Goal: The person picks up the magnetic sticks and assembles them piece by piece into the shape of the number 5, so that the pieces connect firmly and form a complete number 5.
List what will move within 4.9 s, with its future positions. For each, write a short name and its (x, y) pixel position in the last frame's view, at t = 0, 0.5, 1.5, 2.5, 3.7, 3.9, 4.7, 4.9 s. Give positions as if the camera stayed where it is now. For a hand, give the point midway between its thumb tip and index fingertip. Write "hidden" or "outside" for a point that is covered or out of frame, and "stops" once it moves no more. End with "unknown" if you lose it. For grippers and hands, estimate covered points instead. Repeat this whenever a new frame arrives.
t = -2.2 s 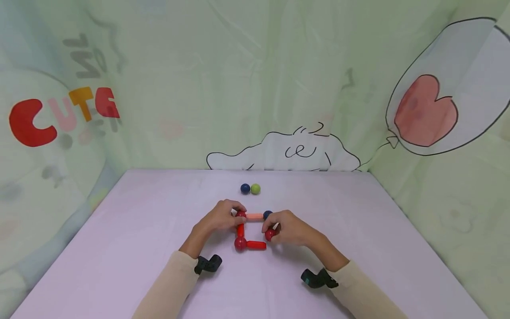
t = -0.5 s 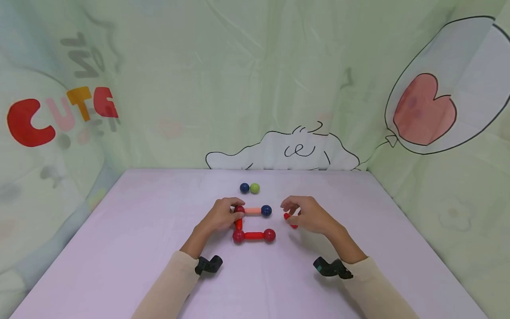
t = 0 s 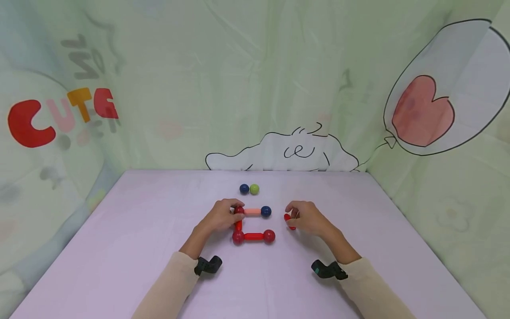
red magnetic stick: (289, 222) (290, 231) (276, 244) (271, 247) stops
right hand: (298, 218) (297, 225) (285, 238) (285, 221) (268, 189) (262, 187) (256, 192) (256, 194)

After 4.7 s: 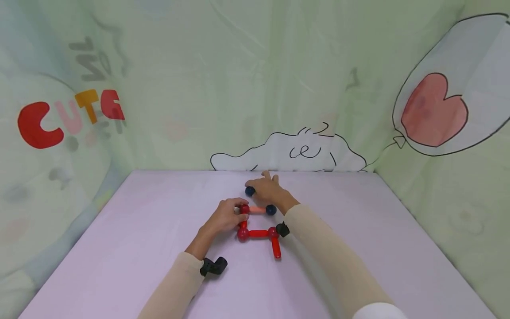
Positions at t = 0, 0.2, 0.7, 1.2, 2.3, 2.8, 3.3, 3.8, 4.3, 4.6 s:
dark blue magnetic ball: (250, 191) (251, 193) (250, 196) (251, 193) (275, 229) (275, 255) (276, 266) stops
right hand: (261, 193) (261, 195) (260, 199) (260, 195) (284, 229) (285, 256) (284, 267) stops

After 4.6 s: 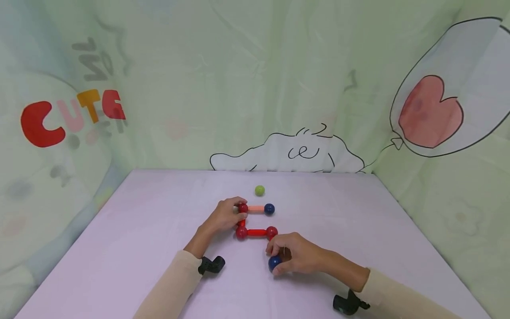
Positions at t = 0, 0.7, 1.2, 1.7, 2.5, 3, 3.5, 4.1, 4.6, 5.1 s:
yellow-green magnetic stick: hidden (216, 226) (217, 227) (226, 239) (256, 265) (260, 264) stops
left hand: (258, 209) (240, 208) (230, 226) (238, 240) (269, 268) (273, 265) (265, 233) (260, 196) (269, 189) (275, 192)

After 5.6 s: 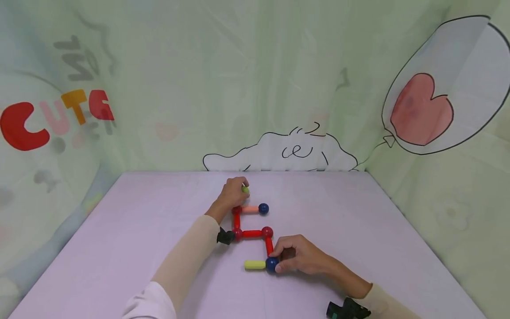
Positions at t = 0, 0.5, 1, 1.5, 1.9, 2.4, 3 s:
light green magnetic ball: (245, 191) (243, 194) (241, 202) (242, 223) (237, 241) (235, 259) (238, 262)
left hand: (260, 190) (258, 192) (258, 202) (261, 223) (256, 242) (255, 260) (255, 264)

